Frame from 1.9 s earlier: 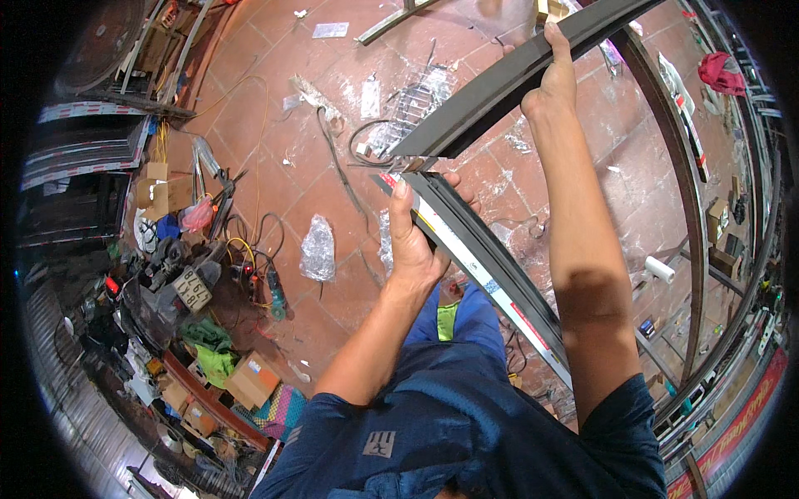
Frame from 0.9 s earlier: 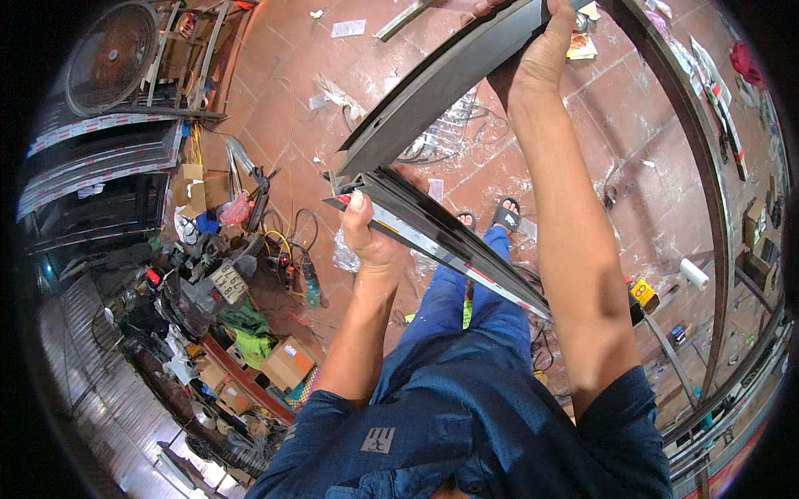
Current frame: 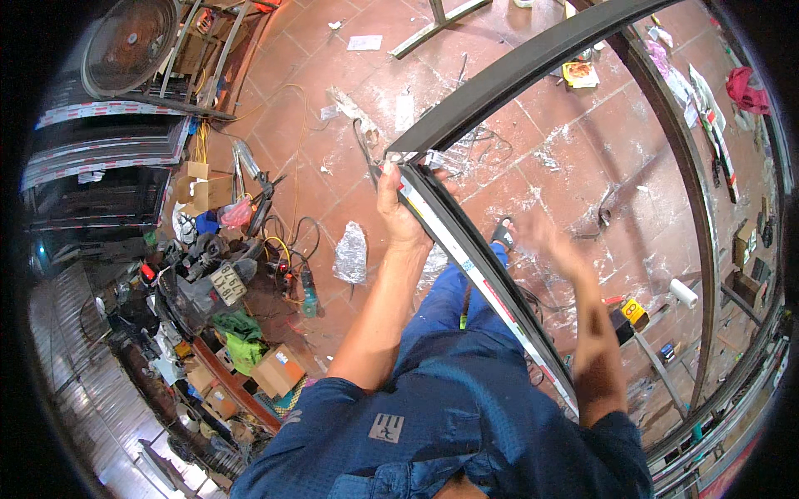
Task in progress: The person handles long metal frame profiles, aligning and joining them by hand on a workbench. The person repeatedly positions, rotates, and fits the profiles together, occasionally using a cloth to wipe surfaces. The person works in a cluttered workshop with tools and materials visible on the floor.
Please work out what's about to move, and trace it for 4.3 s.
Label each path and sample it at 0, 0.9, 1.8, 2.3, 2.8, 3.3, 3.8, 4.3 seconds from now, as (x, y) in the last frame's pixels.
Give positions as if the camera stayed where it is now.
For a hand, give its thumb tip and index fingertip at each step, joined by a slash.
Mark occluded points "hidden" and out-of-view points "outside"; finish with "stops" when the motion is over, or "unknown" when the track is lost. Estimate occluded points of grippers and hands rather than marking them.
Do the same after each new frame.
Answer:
long dark grey metal profile: (518, 69) (579, 34) (553, 46) (542, 52) (525, 61) (552, 65) (569, 70) (637, 13)
metal profile with white label tape: (499, 287) (505, 312) (501, 313) (471, 331) (466, 332) (498, 364) (522, 388) (584, 374)
left hand: (382, 165)/(426, 160) (375, 147)/(405, 147) (454, 135)/(428, 145) (440, 118)/(412, 157) (437, 111)/(407, 150) (472, 110)/(466, 155) (475, 124)/(471, 155) (470, 98)/(458, 124)
right hand: (533, 220)/(518, 216) (523, 391)/(553, 344) (527, 394)/(559, 344) (502, 430)/(543, 382) (503, 438)/(545, 396) (526, 496)/(585, 458) outside/(600, 476) (562, 391)/(595, 363)

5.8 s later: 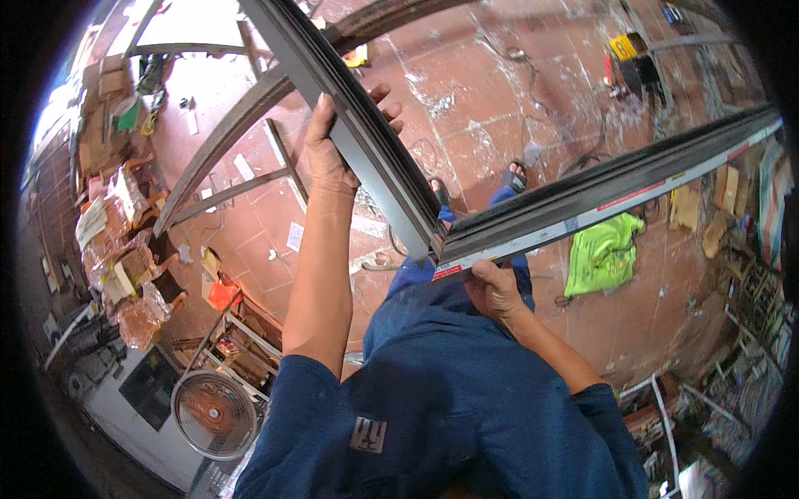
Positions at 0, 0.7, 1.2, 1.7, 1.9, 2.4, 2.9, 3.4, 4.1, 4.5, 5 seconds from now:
long dark grey metal profile: (337, 100) (331, 102) (336, 110) (341, 126) (344, 124) (327, 108) (323, 103) (321, 104) (318, 85) (316, 82) (324, 98)
metal profile with white label tape: (605, 193) (571, 204) (568, 206) (563, 211) (562, 212) (553, 207) (550, 206) (557, 207) (543, 193) (547, 193) (560, 196)
left hand: (317, 94)/(368, 87) (319, 105)/(354, 91) (324, 102)/(360, 92) (322, 105)/(369, 96) (327, 103)/(366, 98) (305, 107)/(348, 90) (298, 101)/(342, 92) (311, 106)/(349, 95) (343, 122)/(362, 119) (321, 98)/(353, 95) (316, 109)/(359, 104)
right hand: (480, 262)/(470, 223) (463, 249)/(459, 216) (477, 268)/(468, 229) (480, 265)/(465, 215) (475, 263)/(461, 219) (454, 261)/(447, 232) (449, 262)/(442, 233) (446, 254)/(443, 234) (443, 239)/(450, 221) (459, 241)/(456, 213) (543, 252)/(489, 197)

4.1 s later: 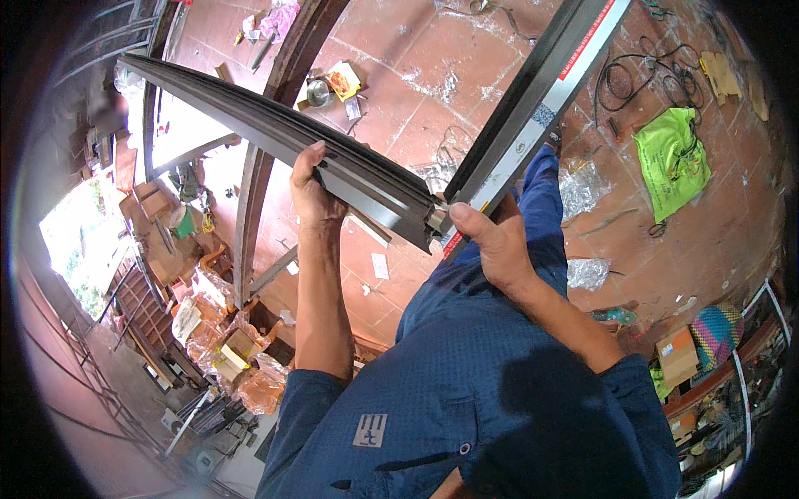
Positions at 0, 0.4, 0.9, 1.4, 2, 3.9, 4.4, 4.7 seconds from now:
long dark grey metal profile: (281, 131) (279, 130) (290, 138) (292, 142) (285, 135) (279, 133) (271, 131) (247, 153)
metal profile with white label tape: (537, 110) (540, 107) (559, 104) (563, 113) (581, 56) (601, 17) (611, 21) (623, 27)
left hand: (318, 148)/(339, 136) (289, 139)/(319, 121) (288, 150)/(323, 126) (281, 156)/(322, 127) (298, 140)/(336, 121) (397, 185)/(404, 186) (386, 178)/(368, 179) (330, 210)/(336, 182)
right hand: (452, 208)/(460, 187) (469, 203)/(464, 177) (575, 175)/(491, 144) (573, 177)/(487, 148) (543, 148)/(514, 143) outside outside outside

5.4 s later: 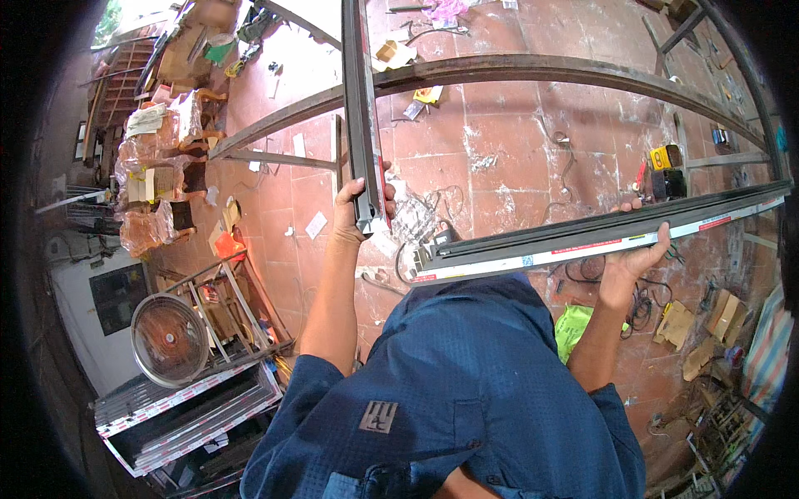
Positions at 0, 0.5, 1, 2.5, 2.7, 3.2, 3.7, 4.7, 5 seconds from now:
long dark grey metal profile: (360, 94) (381, 120) (405, 139) (400, 147) (385, 148) (356, 150) (337, 146) (321, 130) (322, 125)
metal profile with white label tape: (605, 237) (596, 236) (597, 232) (566, 241) (549, 245) (494, 254) (438, 235) (407, 223) (404, 222)
left hand: (355, 181)/(385, 164) (398, 184)/(397, 189) (404, 190)/(425, 198) (399, 224)/(405, 218) (380, 225)/(388, 222) (347, 226)/(348, 216) (325, 212)/(329, 201) (301, 202)/(317, 191) (291, 212)/(324, 192)
right hand: (665, 225)/(649, 204) (670, 222)/(649, 200) (670, 219)/(645, 194) (658, 233)/(635, 207) (639, 246)/(624, 219) (600, 268)/(581, 250) (562, 244)/(547, 237) (537, 246)/(527, 232) (540, 244)/(530, 227)

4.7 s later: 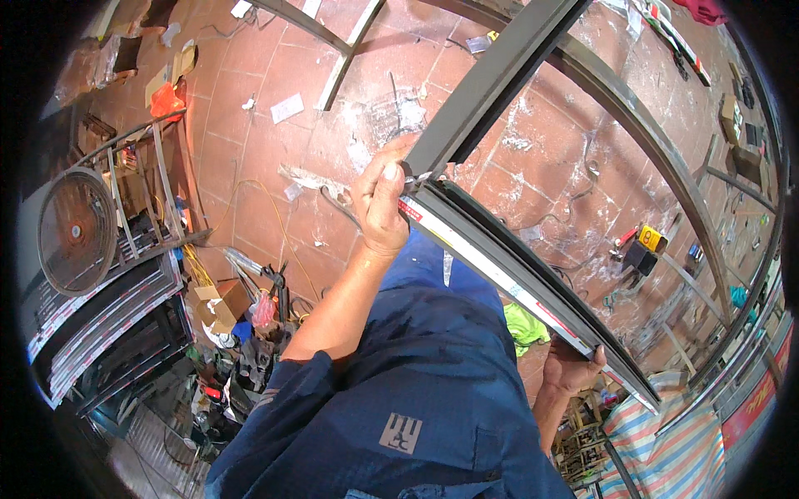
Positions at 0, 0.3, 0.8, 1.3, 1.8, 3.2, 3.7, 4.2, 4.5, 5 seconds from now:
long dark grey metal profile: (502, 72) (511, 67) (525, 46) (519, 42) (521, 22) outside (564, 18) (557, 31) (552, 40) (539, 43)
metal profile with white label tape: (537, 289) (534, 285) (536, 289) (536, 287) (550, 300) (631, 376) (632, 401) (625, 393) (613, 401) (603, 388)
left hand: (393, 167)/(416, 150) (369, 181)/(422, 155) (368, 191)/(428, 158) (374, 191)/(431, 162) (367, 161)/(413, 146) (391, 116)/(436, 130) (444, 134)/(453, 142) (436, 138)/(453, 138) (420, 131)/(461, 130) (432, 212)/(435, 107)
right hand: (603, 348)/(596, 321) (607, 349)/(601, 321) (608, 351)/(603, 324) (613, 348)/(607, 321) (621, 356)/(611, 327) (660, 493)/(711, 412) outside/(722, 457) unknown

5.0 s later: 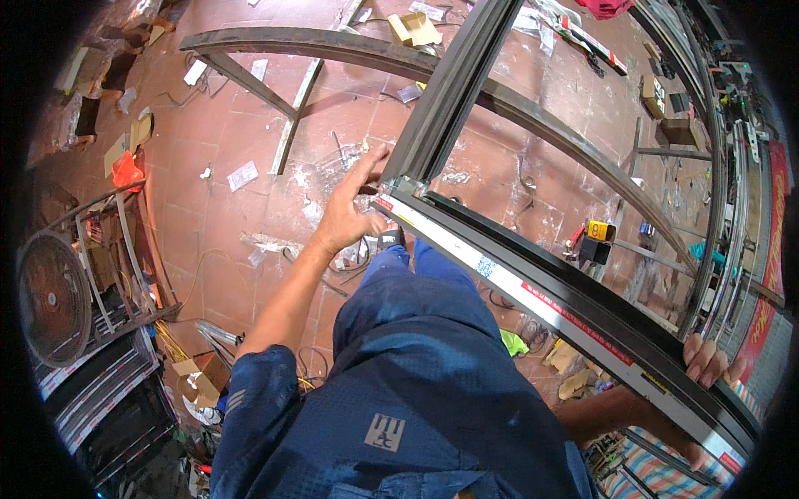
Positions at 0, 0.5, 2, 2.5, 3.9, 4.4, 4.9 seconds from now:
long dark grey metal profile: (454, 85) (475, 68) (478, 69) (462, 76) (509, 9) outside outside
metal profile with white label tape: (568, 312) (571, 311) (579, 296) (575, 288) (630, 297) (619, 292) (633, 247)
left hand: (396, 228)/(385, 149) (409, 209)/(440, 140) (422, 207)/(436, 149) (415, 207)/(421, 153) (433, 216)/(437, 161) (446, 142)/(423, 110) (394, 170)/(391, 169)
right hand: (682, 463)/(732, 353) (740, 377)/(709, 395) (713, 400)/(729, 383) (738, 422)/(729, 408) (679, 330)/(672, 302) (637, 296)/(635, 286) (624, 241)/(615, 228)

